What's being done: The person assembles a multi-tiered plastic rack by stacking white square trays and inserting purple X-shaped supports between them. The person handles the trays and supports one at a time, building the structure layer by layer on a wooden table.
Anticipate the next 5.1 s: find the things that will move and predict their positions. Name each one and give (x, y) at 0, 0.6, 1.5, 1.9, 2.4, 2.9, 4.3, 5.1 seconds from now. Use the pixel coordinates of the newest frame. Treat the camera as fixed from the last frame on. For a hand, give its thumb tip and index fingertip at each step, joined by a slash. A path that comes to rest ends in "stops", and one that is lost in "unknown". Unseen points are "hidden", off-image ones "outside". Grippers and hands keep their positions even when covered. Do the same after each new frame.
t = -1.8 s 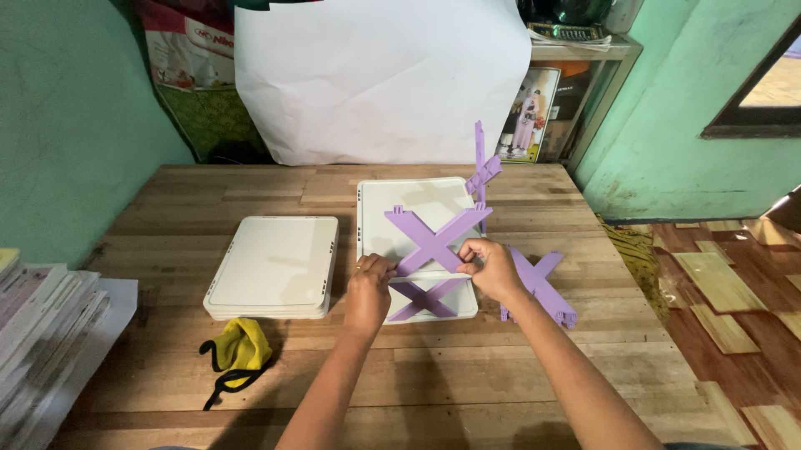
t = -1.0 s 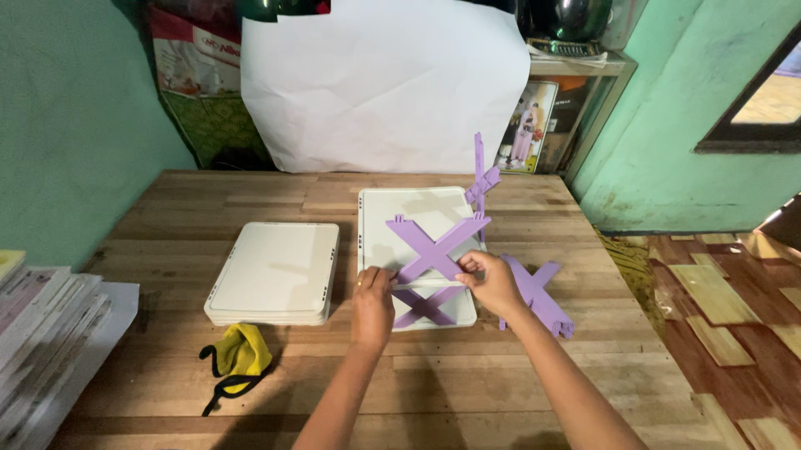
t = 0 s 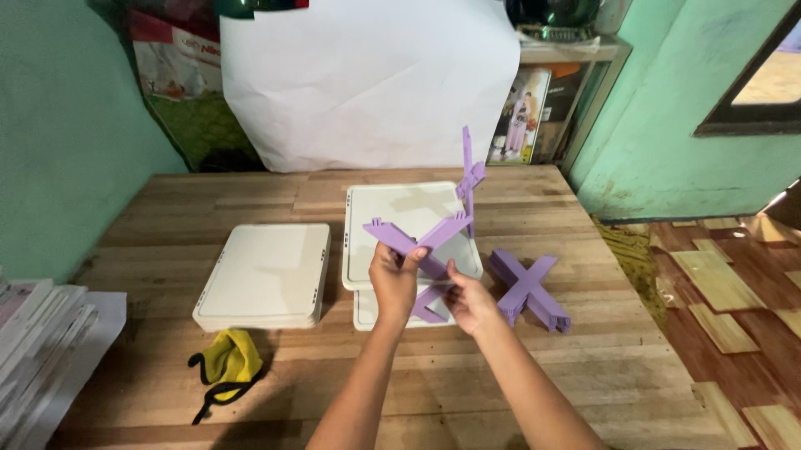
purple X-shaped support: (417, 251) (421, 250) (420, 260) (418, 253) (417, 250) (418, 251) (483, 207) (488, 197)
left hand: (425, 245)/(411, 244) (428, 246)/(414, 246) (377, 272)/(387, 280) (380, 272)/(381, 271) (378, 269)/(375, 265) (351, 260)/(356, 271) (358, 271)/(330, 274) (373, 282)/(371, 296)
right hand: (451, 262)/(442, 273) (455, 263)/(447, 268) (401, 272)/(410, 262) (399, 269)/(408, 261) (398, 265)/(405, 259) (433, 292)/(455, 276) (465, 278)/(462, 260) (542, 311)/(558, 294)

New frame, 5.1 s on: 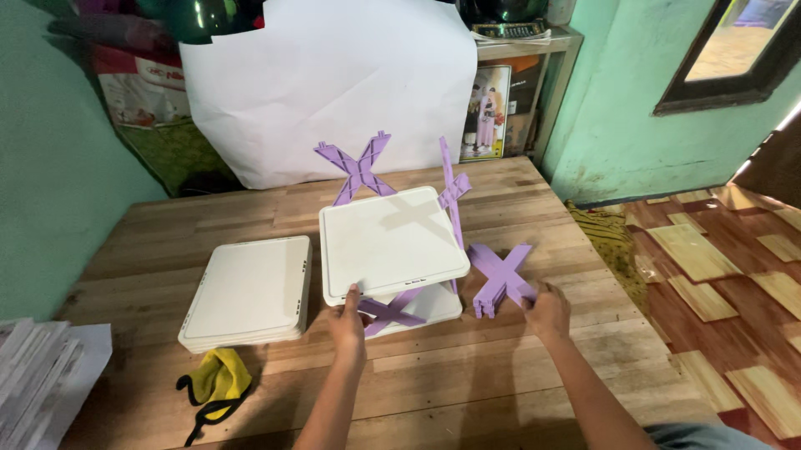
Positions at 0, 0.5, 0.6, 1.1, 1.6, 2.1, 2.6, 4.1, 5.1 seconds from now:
purple X-shaped support: (504, 271) (511, 257) (513, 246) (487, 216) (394, 235) (382, 249) (386, 258) stops
left hand: (353, 287)/(354, 301) (361, 291)/(356, 299) (356, 293)/(333, 297) (363, 280)/(365, 270) (362, 286)/(361, 273) (349, 290)/(348, 279) (345, 294)/(347, 286) (353, 281)/(346, 285) (397, 298)/(383, 303)
right hand: (524, 298)/(538, 279) (531, 285)/(539, 275) (530, 281)/(537, 273) (492, 260)/(512, 242) (419, 273)/(434, 251) (422, 273)/(417, 256) (420, 276)/(420, 265) (371, 281)/(378, 272) (444, 260)/(443, 274)

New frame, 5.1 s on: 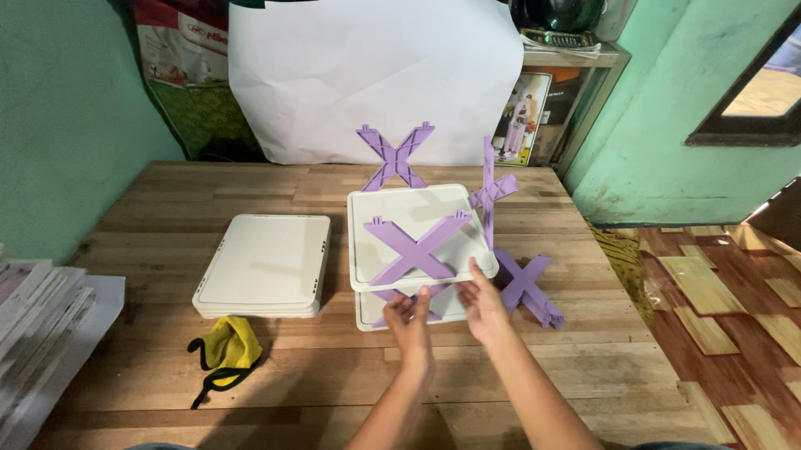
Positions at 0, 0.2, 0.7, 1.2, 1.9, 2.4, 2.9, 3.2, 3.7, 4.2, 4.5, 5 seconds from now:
white and purple tiered rack: (416, 256) (422, 257) (422, 257) (422, 258) (408, 254) (420, 265) (423, 268) (422, 268) (422, 272) (412, 274) (433, 281) (421, 279)
purple X-shaped support: (491, 193) (491, 193) (491, 193) (491, 193) (451, 163) (423, 164) (420, 165) (420, 165) (433, 169) (455, 173) (492, 203) (483, 226)
purple X-shaped support: (416, 252) (419, 253) (418, 254) (419, 255) (474, 236) (498, 223) (501, 223) (501, 223) (504, 236) (480, 253) (442, 276) (409, 262)
white square tray: (267, 260) (267, 260) (267, 260) (267, 260) (267, 260) (267, 260) (267, 263) (267, 259) (257, 212) (321, 128) (414, 162) (427, 166)
left hand: (423, 293)/(406, 296) (436, 275)/(413, 283) (442, 276)/(427, 273) (360, 272)/(346, 271) (436, 308)/(423, 304) (346, 310)/(343, 302) (301, 305)/(300, 309) (295, 296)/(301, 304) (286, 259)/(278, 262) (316, 203)/(311, 207) (367, 217)/(366, 220) (352, 211)/(347, 216)
right hand: (473, 262)/(469, 275) (457, 265)/(448, 270) (455, 265)/(449, 270) (429, 307)/(442, 294) (431, 284)/(461, 266) (474, 276)/(473, 263) (481, 278)/(481, 268) (478, 279)/(484, 266) (489, 302)/(486, 276) (444, 326)/(462, 294) (379, 320)/(436, 309) (377, 322)/(400, 295)

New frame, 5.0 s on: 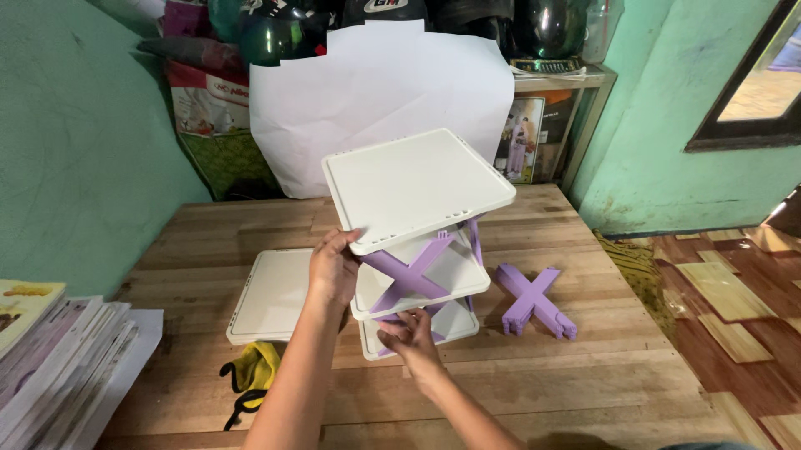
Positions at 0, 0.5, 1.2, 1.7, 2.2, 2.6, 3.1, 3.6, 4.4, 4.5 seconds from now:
left hand: (353, 232)/(348, 238) (343, 233)/(347, 228) (342, 234)/(344, 234) (346, 237)/(348, 237) (345, 240)/(346, 239) (344, 241)/(350, 239) (353, 240)/(384, 244) (352, 242)/(382, 241) (377, 235)/(385, 240) (378, 236)/(386, 241)
right hand: (383, 334)/(404, 309) (484, 239)/(462, 239) (457, 221)/(449, 230) (459, 223)/(448, 228) (436, 220)/(428, 230) (438, 221)/(430, 231) (437, 221)/(430, 233) (435, 220)/(427, 234) (452, 214)/(428, 224) (451, 215)/(428, 224)

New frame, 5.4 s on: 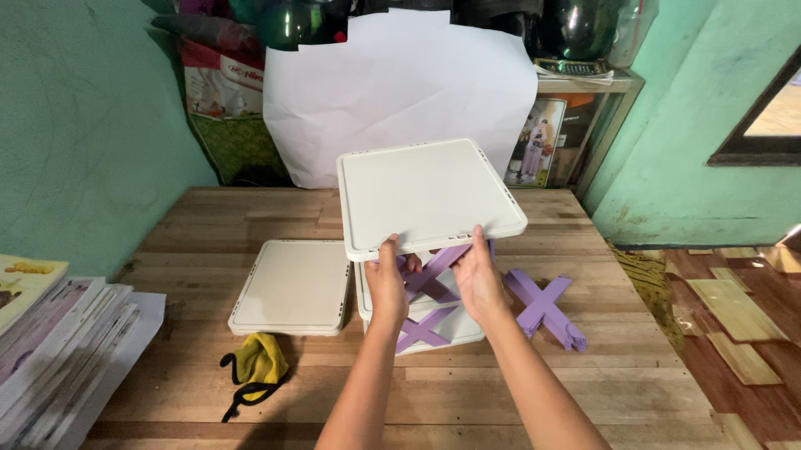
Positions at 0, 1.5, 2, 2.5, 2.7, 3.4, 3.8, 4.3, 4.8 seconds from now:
white and purple tiered rack: (424, 292) (441, 280) (441, 285) stops
purple X-shaped support: (492, 250) (474, 269) (444, 274) stops
purple X-shaped support: (423, 278) (374, 227) hidden hidden hidden hidden hidden hidden hidden
white square tray: (428, 196) (450, 195) stops
left hand: (392, 236)/(400, 244) (354, 235)/(352, 235) (384, 225)/(413, 231) (385, 226)/(417, 233) (382, 226)/(414, 231) (385, 228)/(416, 232) (387, 230)/(417, 234) (388, 228)/(417, 231) (396, 225)/(425, 235)
right hand: (480, 228)/(460, 223) (452, 276)/(470, 256) (437, 273)/(443, 274) (504, 219)/(474, 225) (500, 220)/(471, 228) (495, 226)/(467, 233) (497, 228)/(465, 239) (498, 227)/(470, 238) (462, 230)/(464, 239)

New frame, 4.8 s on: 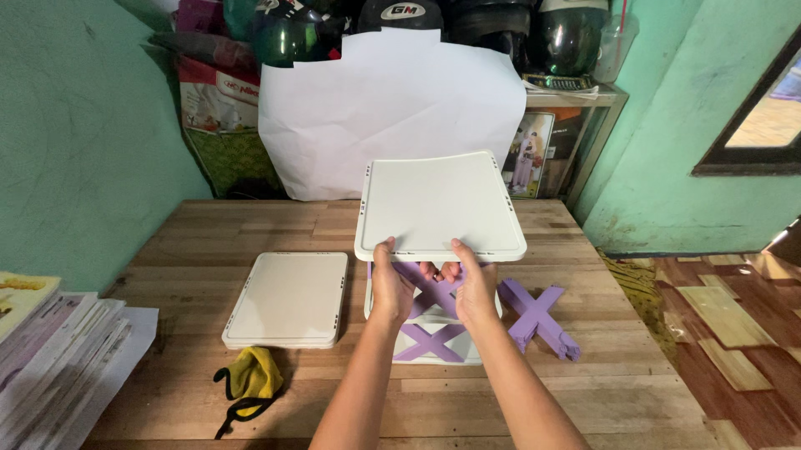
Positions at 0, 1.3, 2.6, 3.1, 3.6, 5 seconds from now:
purple X-shaped support: (434, 290) (422, 294) hidden (352, 282) stops
white square tray: (438, 206) (440, 212) (439, 213) (426, 214) stops
left hand: (389, 239)/(418, 248) (375, 229)/(402, 246) (362, 268)/(367, 265) (386, 255)/(411, 254) (387, 251)/(402, 266) (391, 247)/(421, 256)
right hand: (455, 242)/(457, 251) (539, 255)/(528, 248) (439, 274)/(469, 275) (461, 272)/(471, 258) (495, 250)/(478, 261) (497, 249)/(464, 259)

